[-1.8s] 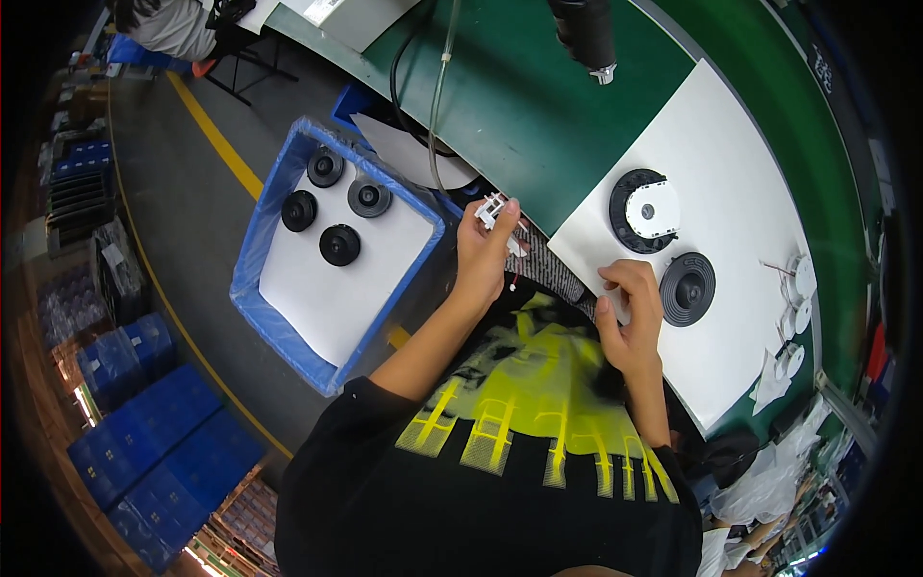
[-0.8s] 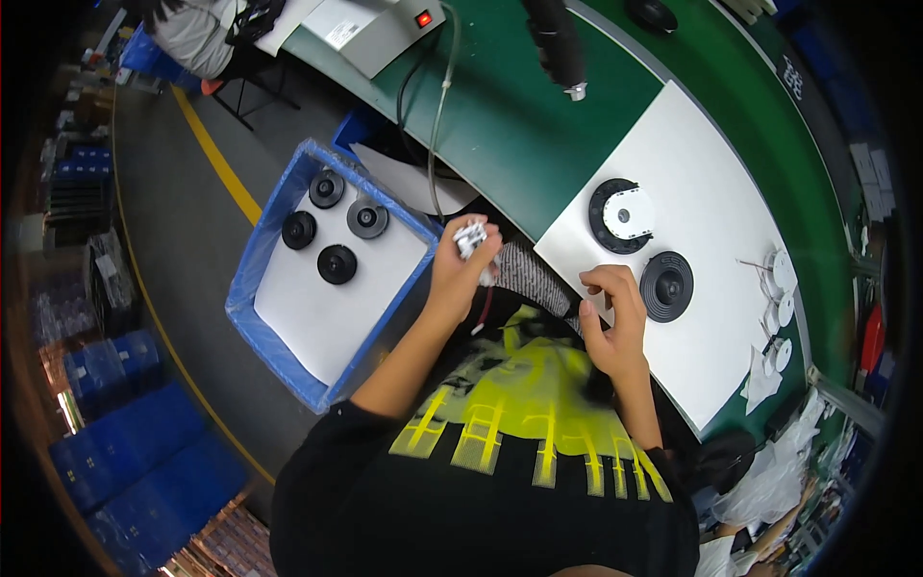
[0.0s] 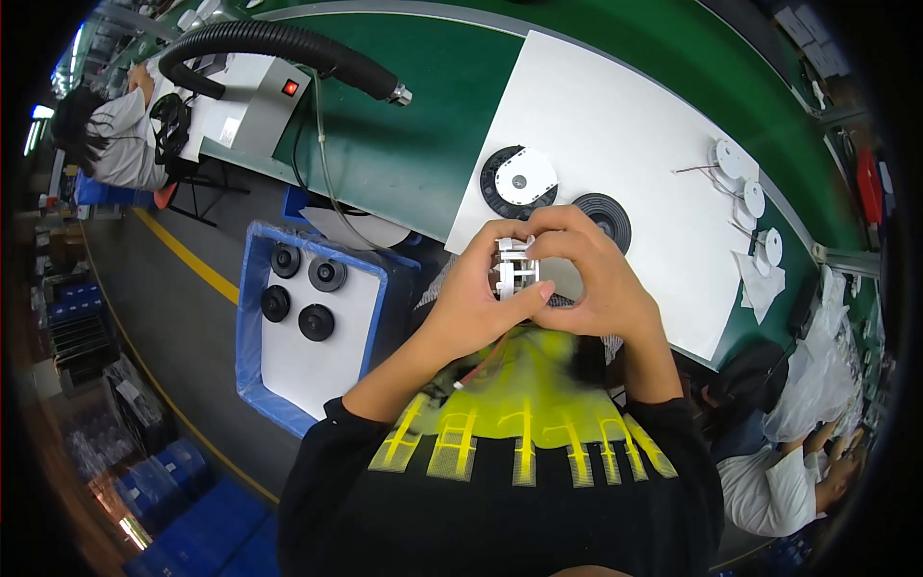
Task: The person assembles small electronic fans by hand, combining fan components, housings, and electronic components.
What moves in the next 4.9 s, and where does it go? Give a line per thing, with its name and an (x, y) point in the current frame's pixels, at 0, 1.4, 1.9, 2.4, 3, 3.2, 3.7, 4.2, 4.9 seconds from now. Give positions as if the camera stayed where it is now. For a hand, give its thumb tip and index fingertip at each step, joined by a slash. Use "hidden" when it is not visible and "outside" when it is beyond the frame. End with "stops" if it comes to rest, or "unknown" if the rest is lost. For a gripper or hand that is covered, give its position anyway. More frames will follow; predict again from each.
white fan housing with red wire: (513, 268) (644, 273) (576, 239) (545, 240) (571, 276) (577, 275) (602, 270) (708, 139) (782, 137)
black fan disc with white plate: (519, 182) (470, 186) (504, 216) (519, 229) (548, 271) (556, 269) (569, 263) (687, 130) (771, 129)
black fan disc with white plate: outside outside outside outside outside outside outside outside (696, 55)
black fan disc with white plate: hidden outside outside outside outside outside outside outside (689, 61)
left hand: (550, 294)/(532, 240) (392, 165)/(464, 130) (426, 177)/(515, 143) (482, 246)/(547, 169) (556, 343)/(595, 201) (576, 355)/(598, 208) (581, 368)/(565, 175) (522, 192)/(534, 206) (495, 191)/(508, 188)
right hand: (537, 302)/(532, 256) (684, 241)/(657, 226) (579, 250)/(593, 198) (536, 262)/(564, 206) (579, 307)/(580, 207) (582, 304)/(593, 210) (576, 323)/(662, 264) (706, 130)/(727, 89) (674, 82)/(676, 36)

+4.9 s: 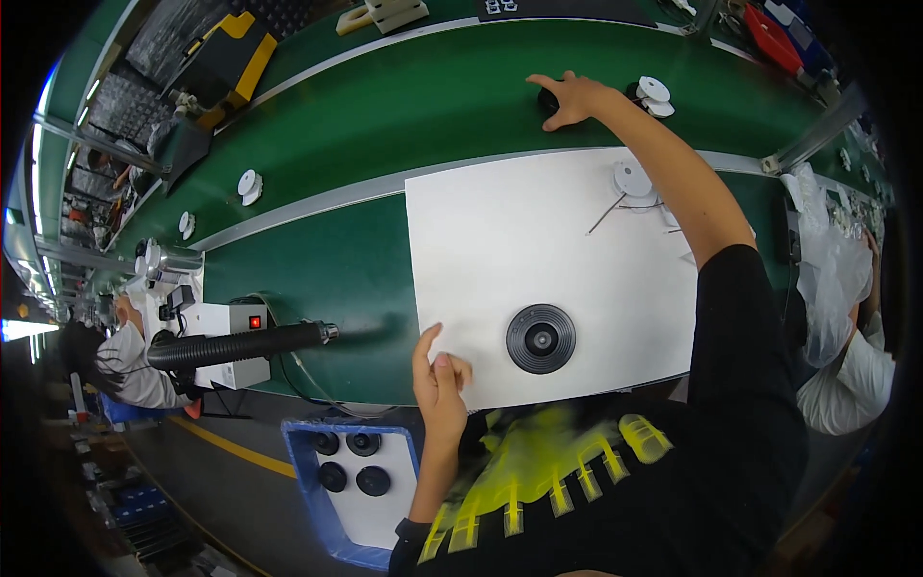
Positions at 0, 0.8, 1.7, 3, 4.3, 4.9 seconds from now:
black fan disc with white plate: (551, 98) (464, 298) (359, 300) (362, 431) (418, 380) (435, 392)
black fan disc with white plate: (551, 105) (470, 303) (452, 303) stops
white fan housing with red wire: (633, 180) hidden (494, 302) (342, 343) (400, 413) (428, 420)
left hand: (443, 352)/(454, 341) (498, 313)/(476, 265) (326, 305)/(338, 266) (319, 441)/(338, 402) (395, 386)/(418, 318) (429, 414)/(446, 327)
right hand: (554, 127)/(532, 78) (587, 205)/(599, 159) (534, 234)/(500, 220) (368, 287)/(351, 301) (445, 392)/(443, 344) (468, 412)/(457, 363)

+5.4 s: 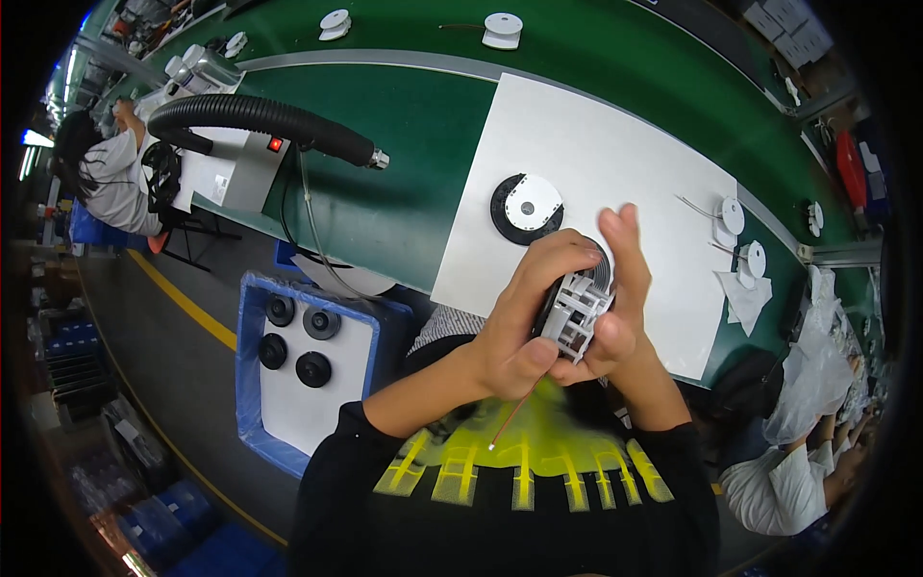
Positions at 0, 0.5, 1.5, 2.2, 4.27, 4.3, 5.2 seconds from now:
black fan disc with white plate: (551, 303) (559, 317) (565, 322) (569, 277) (395, 326) (403, 334) (676, 229)
white fan housing with red wire: (577, 310) (586, 321) (587, 328) (599, 290) (385, 331) (391, 340) (760, 153)
left hand: (544, 347)/(584, 249) (563, 367)/(595, 258) (565, 379)/(594, 265) (596, 317)/(601, 226) (435, 323)/(387, 286) (448, 339)/(391, 287) (544, 206)/(546, 166)
right hand: (540, 372)/(579, 319) (574, 363)/(589, 291) (579, 382)/(585, 307) (601, 326)/(599, 236) (540, 310)/(533, 287) (534, 317)/(528, 288) (739, 129)/(757, 128)

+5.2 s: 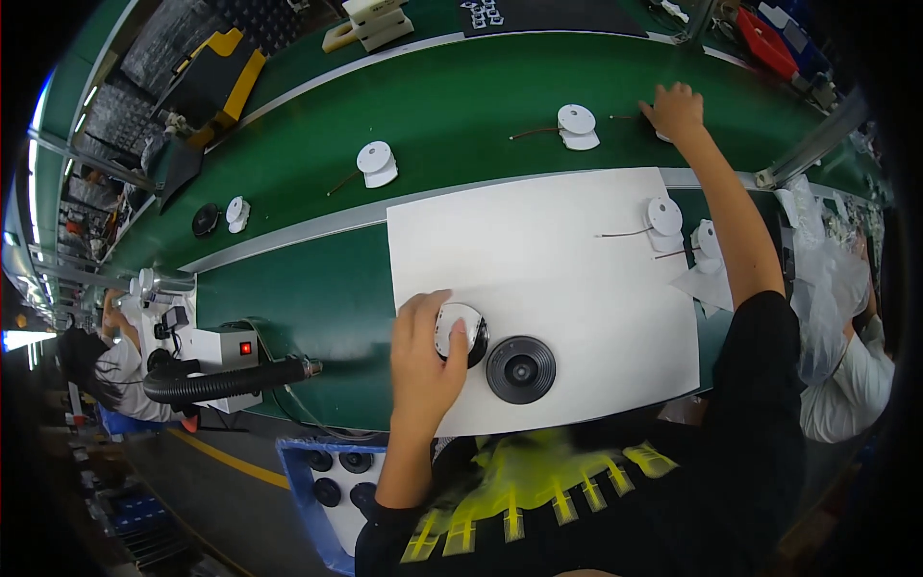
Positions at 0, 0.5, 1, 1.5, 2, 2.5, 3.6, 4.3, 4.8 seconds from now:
black fan disc with white plate: (567, 313) (691, 159) stops
black fan disc with white plate: (459, 335) (449, 334) (346, 330) (361, 420) (377, 452) (383, 454) (417, 467) (457, 469) (547, 435)
white fan housing with red wire: (665, 130) (702, 154) stops
white fan housing with red wire: (577, 125) (577, 131) (535, 335) (372, 345) (361, 344) (359, 348) (437, 496) (477, 461) (563, 428)
left hand: (462, 327)/(449, 292) (435, 332)/(422, 315) (309, 340)/(313, 305) (313, 423)/(333, 386) (335, 460)/(348, 423) (342, 468)/(351, 428) (381, 475)/(389, 406) (480, 507)/(447, 411) (576, 476)/(563, 362)
right hand: (643, 105)/(661, 90) (565, 115)/(565, 94) (562, 284)/(519, 271) (382, 295)/(358, 307) (364, 304)/(345, 317) (353, 310)/(346, 340) (453, 474)/(433, 446) (497, 484)/(479, 432) (587, 466)/(545, 421)

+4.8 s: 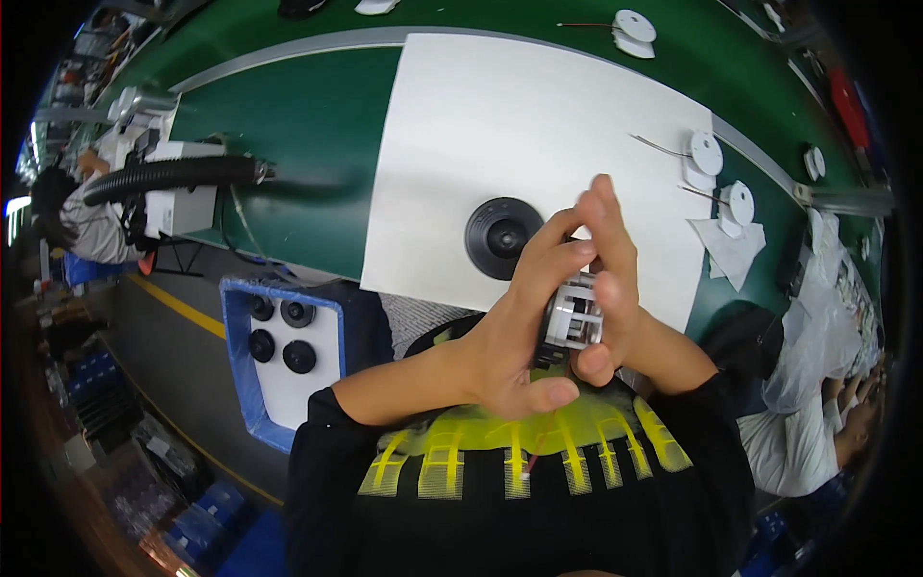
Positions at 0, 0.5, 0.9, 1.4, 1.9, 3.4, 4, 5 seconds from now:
black fan disc with white plate: (505, 238) (505, 238) (505, 238) (472, 219) (292, 163) (340, 223) (361, 292) (669, 72)
black fan disc with white plate: (549, 317) (568, 264) (704, 77) (792, 137) stops
white fan housing with red wire: (575, 313) (626, 269) (730, 89) (825, 156) stops
white fan housing with red wire: (633, 32) (633, 32) (633, 32) (582, 57) (503, 105) (433, 212) (424, 272) (667, 89)
left hand: (567, 383)/(587, 238) (646, 343)/(664, 201) (499, 235)/(457, 175) (509, 236)/(491, 182) (272, 156)/(289, 116) (320, 198)/(380, 136) (395, 311)/(419, 186) (591, 167)/(555, 96)
right hand: (587, 373)/(570, 288) (635, 327)/(712, 232) (725, 75)/(736, 51) (659, 44)/(662, 22) (528, 54)/(490, 48) (467, 205)/(462, 157) (444, 311)/(434, 231) (660, 82)/(663, 35)

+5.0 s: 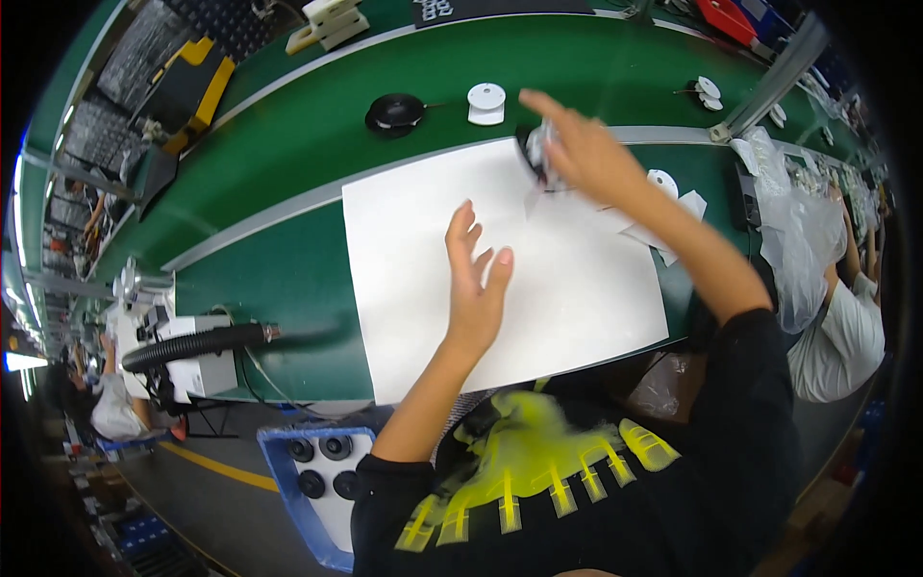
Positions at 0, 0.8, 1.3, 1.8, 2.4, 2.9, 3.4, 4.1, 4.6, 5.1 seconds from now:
black fan disc with white plate: (529, 153) (661, 84) (661, 84) (661, 84) hidden hidden hidden hidden hidden hidden
white fan housing with red wire: (547, 153) (667, 76) (667, 76) (667, 76) hidden hidden hidden hidden hidden hidden
white fan housing with red wire: (486, 102) (481, 113) (531, 304) (430, 304) (329, 318) (332, 309) (336, 305) (387, 374) (399, 392) (431, 389)
black fan disc with white plate: (395, 111) (403, 114) (421, 322) (284, 327) (347, 425) (350, 396) (323, 380) (371, 373) (385, 397) (417, 395)
black grooved fan disc: (395, 120) (409, 118) (456, 308) (440, 322) (440, 322) (440, 322) (440, 322) hidden hidden hidden
left hand: (511, 254)/(465, 209) (422, 130)/(419, 95) (474, 340)/(446, 293) (266, 332)/(266, 298) (308, 455)/(302, 420) (309, 419)/(303, 388) (284, 407)/(282, 372) (307, 401)/(323, 340) (358, 447)/(349, 359) (443, 425)/(392, 344)
right hand: (541, 149)/(527, 105) (469, 97)/(474, 78) (552, 257)/(507, 254) (448, 251)/(409, 254) (306, 297)/(292, 312) (313, 294)/(302, 327) (319, 290)/(312, 311) (376, 403)/(350, 362) (398, 437)/(367, 391) (431, 426)/(368, 385)

